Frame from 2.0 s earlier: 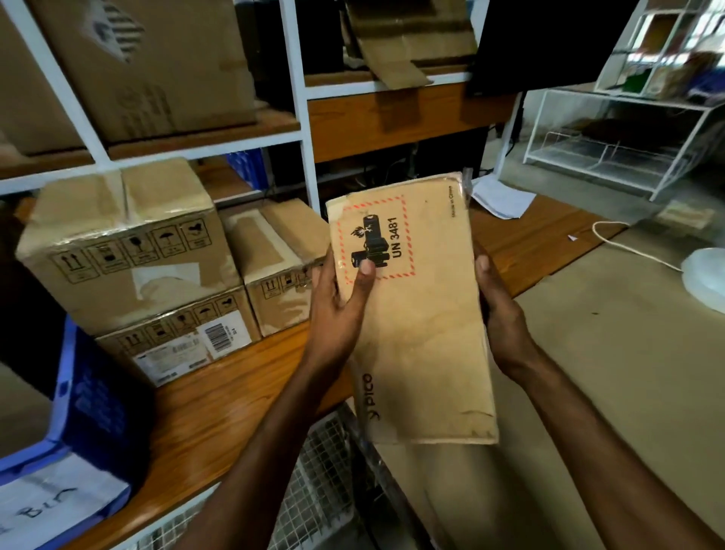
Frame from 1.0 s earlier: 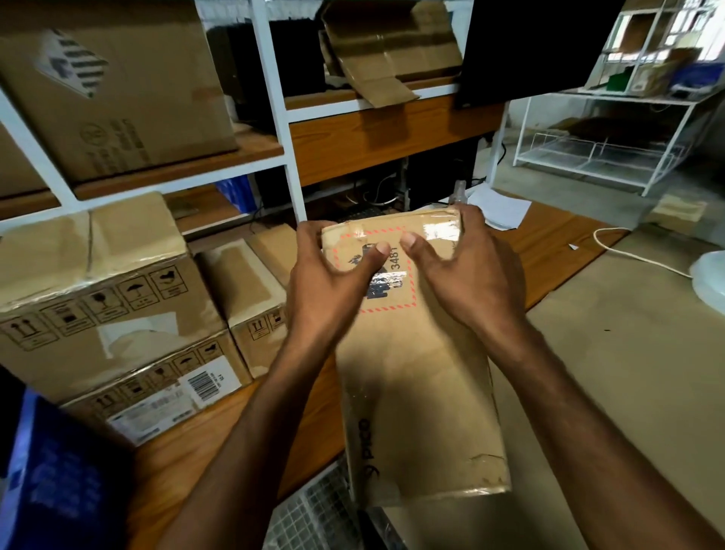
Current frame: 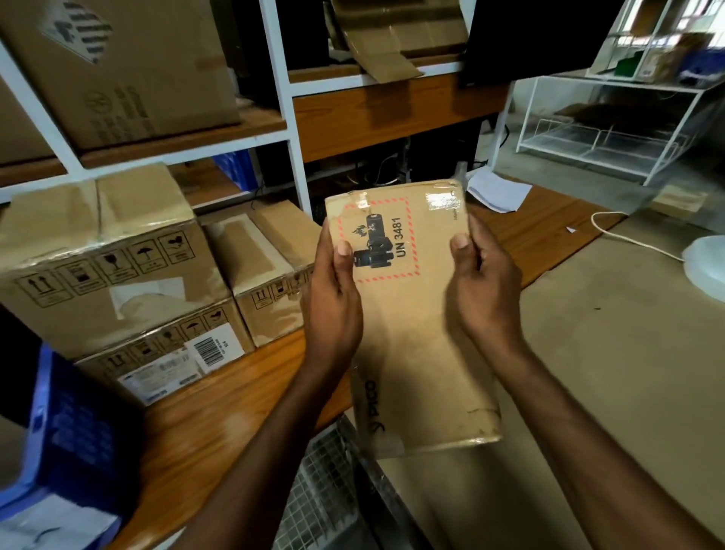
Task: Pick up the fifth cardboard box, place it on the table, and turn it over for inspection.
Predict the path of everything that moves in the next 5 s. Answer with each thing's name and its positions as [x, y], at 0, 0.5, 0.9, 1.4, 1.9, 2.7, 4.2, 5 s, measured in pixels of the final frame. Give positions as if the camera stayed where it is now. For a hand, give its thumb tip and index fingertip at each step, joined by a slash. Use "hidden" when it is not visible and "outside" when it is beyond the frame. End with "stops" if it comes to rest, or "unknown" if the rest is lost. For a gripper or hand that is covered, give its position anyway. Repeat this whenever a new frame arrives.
brown taped Pico cardboard box: [411, 315] [417, 301] [408, 293] [410, 294] [410, 290] [400, 281] [410, 280] [438, 276]
left hand: [346, 240]/[334, 212] [396, 259]/[344, 213] [404, 265]/[338, 223] [357, 246]/[343, 237] [367, 257]/[337, 241] [390, 274]/[333, 242] [377, 343]/[347, 278] [413, 316]/[405, 283]
right hand: [457, 231]/[459, 206] [417, 255]/[451, 210] [394, 287]/[442, 207] [452, 243]/[439, 249] [445, 259]/[438, 255] [388, 319]/[442, 235] [462, 321]/[453, 285] [474, 285]/[484, 256]

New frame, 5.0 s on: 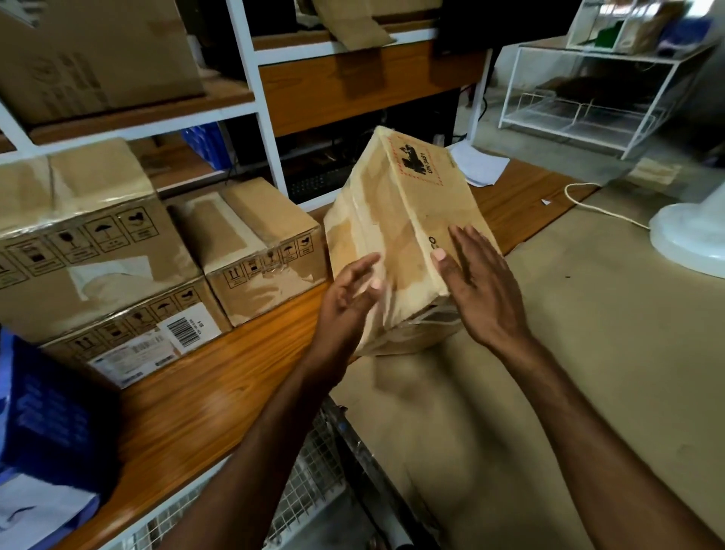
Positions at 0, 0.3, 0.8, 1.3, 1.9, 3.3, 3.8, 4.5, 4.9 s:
brown taped Pico cardboard box: [406, 244] [436, 244] [401, 251] [401, 239] [391, 284] [374, 279] [374, 272] [375, 268] [371, 260]
left hand: [382, 285]/[374, 253] [373, 286]/[375, 288] [354, 267]/[336, 251] [369, 248]/[320, 224] [330, 169]/[319, 156] [316, 198]/[284, 165] [331, 208]/[286, 168] [334, 220]/[302, 187] [317, 221]/[304, 195]
right hand: [439, 251]/[452, 224] [500, 249]/[496, 233] [463, 276]/[466, 274] [426, 244]/[444, 207] [441, 157]/[435, 147] [401, 185]/[394, 180] [384, 203]/[396, 182] [400, 206]/[395, 189] [397, 205]/[393, 197]

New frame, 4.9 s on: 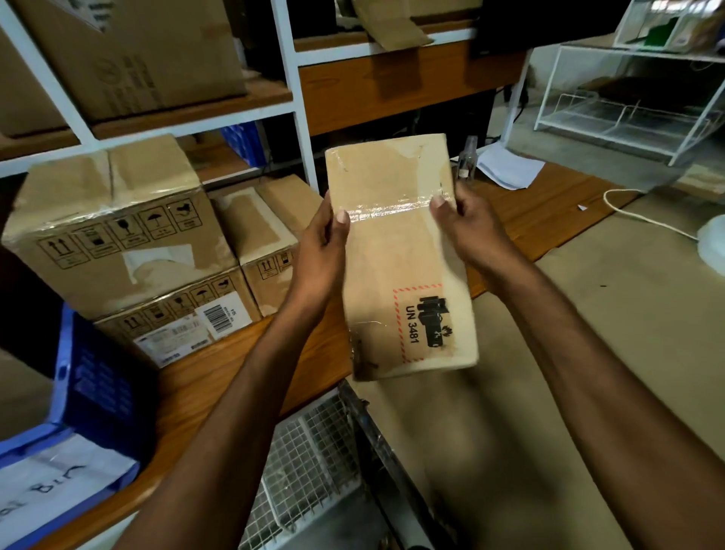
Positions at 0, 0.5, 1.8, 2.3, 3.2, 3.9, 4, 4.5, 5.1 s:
brown taped Pico cardboard box: [401, 256] [399, 255] [397, 243] [402, 252] [404, 242] [399, 242] [398, 243] [415, 252] [437, 310]
left hand: [351, 216]/[338, 191] [389, 237]/[337, 194] [385, 251]/[342, 226] [363, 267]/[348, 238] [387, 293]/[351, 233] [379, 310]/[347, 247] [368, 312]/[342, 254] [366, 282]/[357, 259] [360, 309]/[373, 309]
right hand: [430, 203]/[426, 195] [396, 257]/[435, 187] [394, 268]/[438, 215] [420, 267]/[437, 223] [408, 297]/[445, 228] [424, 312]/[443, 239] [438, 305]/[443, 247] [463, 244]/[458, 226] [472, 312]/[499, 288]

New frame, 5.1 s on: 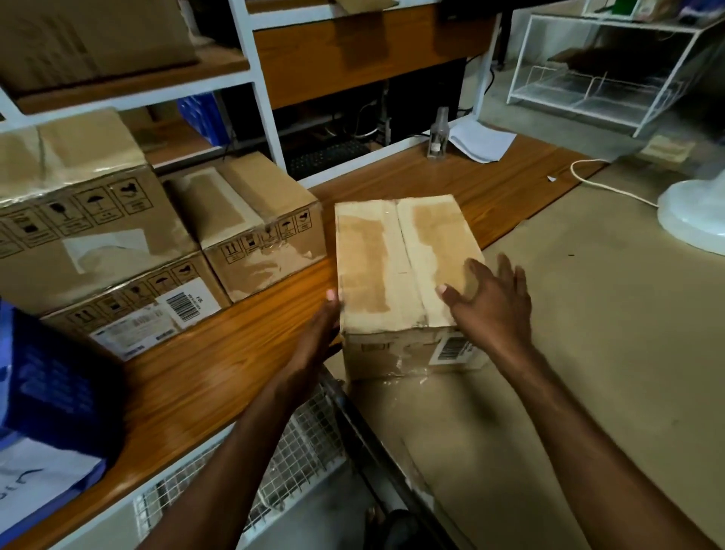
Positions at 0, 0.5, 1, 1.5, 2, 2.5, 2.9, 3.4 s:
brown taped Pico cardboard box: [408, 288] [404, 242] [378, 212] [369, 188] [250, 133] [221, 154] stops
left hand: [329, 291]/[344, 290] [315, 237]/[314, 215] [294, 195]/[287, 176] [286, 178]/[256, 143] [217, 156]/[161, 107] [192, 175]/[164, 143] [190, 181]/[162, 142] [170, 205]/[142, 140]
right hand: [443, 288]/[469, 263] [455, 187]/[459, 174] [434, 131]/[433, 129] [428, 101]/[432, 94] [304, 148]/[313, 89] [279, 166]/[270, 109] [274, 164]/[272, 109] [266, 169]/[273, 114]

